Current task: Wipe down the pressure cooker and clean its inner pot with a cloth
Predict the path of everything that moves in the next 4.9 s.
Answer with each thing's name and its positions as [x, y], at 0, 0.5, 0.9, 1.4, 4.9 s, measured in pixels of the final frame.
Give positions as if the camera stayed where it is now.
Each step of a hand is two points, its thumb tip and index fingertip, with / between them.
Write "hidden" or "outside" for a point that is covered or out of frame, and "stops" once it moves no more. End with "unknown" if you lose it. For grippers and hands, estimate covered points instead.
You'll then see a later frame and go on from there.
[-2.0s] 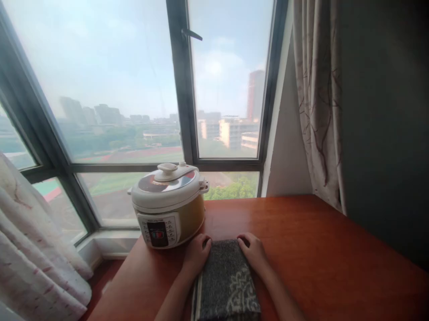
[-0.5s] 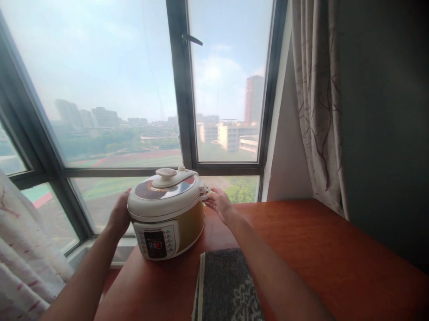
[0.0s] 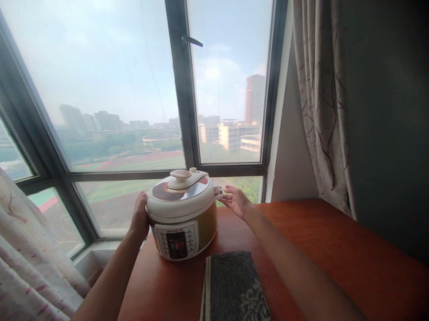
white and brown pressure cooker: [183, 216] [212, 211] [222, 215] [232, 224] [231, 225]
gray patterned cloth: [233, 289] [233, 289] [233, 289] [233, 289] [230, 185]
right hand: [224, 191]/[226, 187] [251, 189]/[252, 186] [263, 194]/[261, 191] [275, 200]/[273, 196] [233, 194]/[226, 184]

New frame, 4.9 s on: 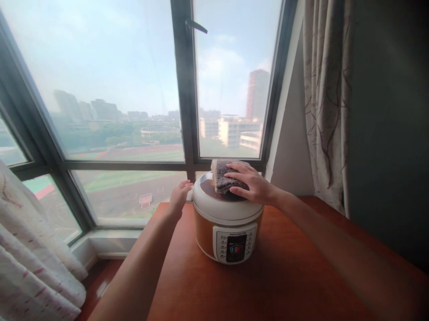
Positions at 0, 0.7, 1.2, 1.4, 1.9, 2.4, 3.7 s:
white and brown pressure cooker: [228, 217] [230, 217] [233, 228] [234, 233] [231, 233] stops
gray patterned cloth: [229, 177] [232, 179] [236, 185] [237, 187] [249, 193] [221, 183] [228, 185]
left hand: [193, 188]/[195, 185] [202, 178]/[206, 180] [203, 182]/[208, 184] [199, 188]/[207, 187] [197, 188]/[205, 189] [198, 188]/[205, 190] [195, 189]/[200, 201]
right hand: [232, 187]/[225, 177] [220, 173]/[222, 161] [224, 178]/[227, 167] [226, 183]/[225, 167] [247, 190]/[243, 174] [207, 179]/[208, 175] [210, 174]/[227, 170]

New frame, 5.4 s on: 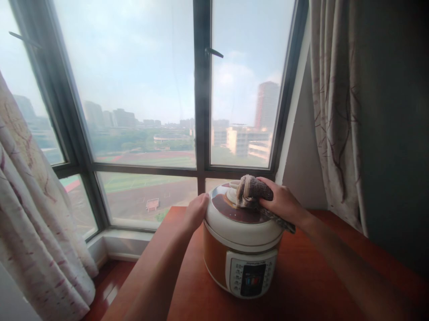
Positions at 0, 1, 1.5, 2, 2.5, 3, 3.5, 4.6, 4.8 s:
gray patterned cloth: [260, 198] [270, 197] [240, 195] [239, 194] [238, 193] [260, 204] [277, 204] [272, 217] [266, 220]
right hand: [260, 199]/[255, 178] [268, 192]/[267, 184] [229, 192]/[229, 178] [223, 194]/[225, 184] [228, 190]/[225, 176] [268, 217]/[254, 197] [265, 192]/[262, 186] [273, 222]/[266, 203] [263, 232]/[256, 209]

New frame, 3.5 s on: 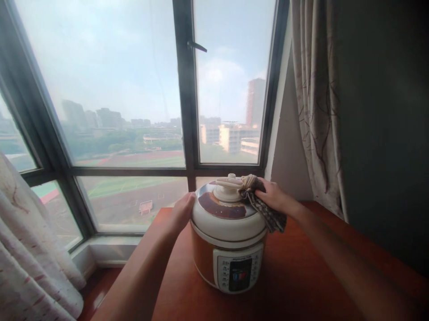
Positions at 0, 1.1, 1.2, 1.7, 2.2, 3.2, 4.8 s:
gray patterned cloth: [263, 200] [257, 212] [251, 216] [220, 202] [215, 210] [266, 198] [233, 176]
right hand: [251, 188]/[249, 182] [258, 218]/[251, 199] [247, 228]/[240, 206] [198, 200]/[202, 192] [198, 228]/[194, 210] [263, 192]/[260, 187] [225, 178]/[220, 175]

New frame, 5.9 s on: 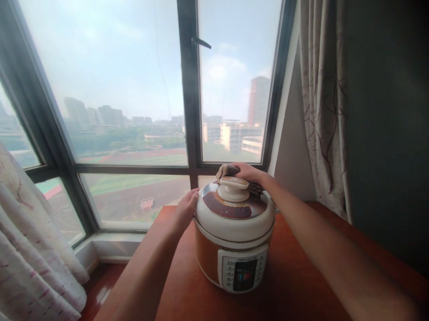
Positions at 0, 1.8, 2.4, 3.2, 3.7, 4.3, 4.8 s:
gray patterned cloth: [238, 177] [200, 192] [211, 183] [208, 204] [209, 212] [212, 201] [200, 185]
left hand: [199, 192]/[206, 191] [190, 186]/[197, 183] [212, 173]/[220, 175] [218, 236]/[205, 197] [202, 244]/[200, 206] [202, 218]/[211, 190] [201, 186]/[200, 189]
right hand: [228, 180]/[224, 174] [209, 185]/[198, 187] [253, 187]/[246, 180] stops

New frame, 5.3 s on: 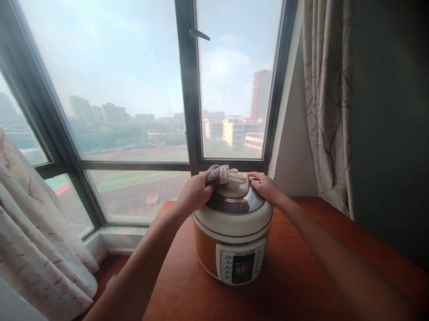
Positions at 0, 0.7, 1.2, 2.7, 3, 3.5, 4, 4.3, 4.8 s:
gray patterned cloth: [215, 177] [216, 179] [222, 170] [219, 172] [218, 173] [205, 195] [217, 224] [227, 224] [245, 223]
left hand: [212, 182]/[218, 180] [215, 193]/[222, 179] [219, 174]/[220, 170] [222, 175]/[223, 172] [220, 176]/[221, 174] [210, 212]/[214, 192] [227, 255]/[233, 223] [248, 256]/[252, 220] [256, 254]/[271, 227]
right hand: [252, 182]/[245, 177] [252, 181]/[246, 177] [252, 182]/[246, 176] [253, 180]/[246, 175] [253, 180]/[245, 176] [253, 180]/[245, 176] [253, 181]/[246, 177] [258, 172]/[253, 167] [240, 194]/[230, 179]

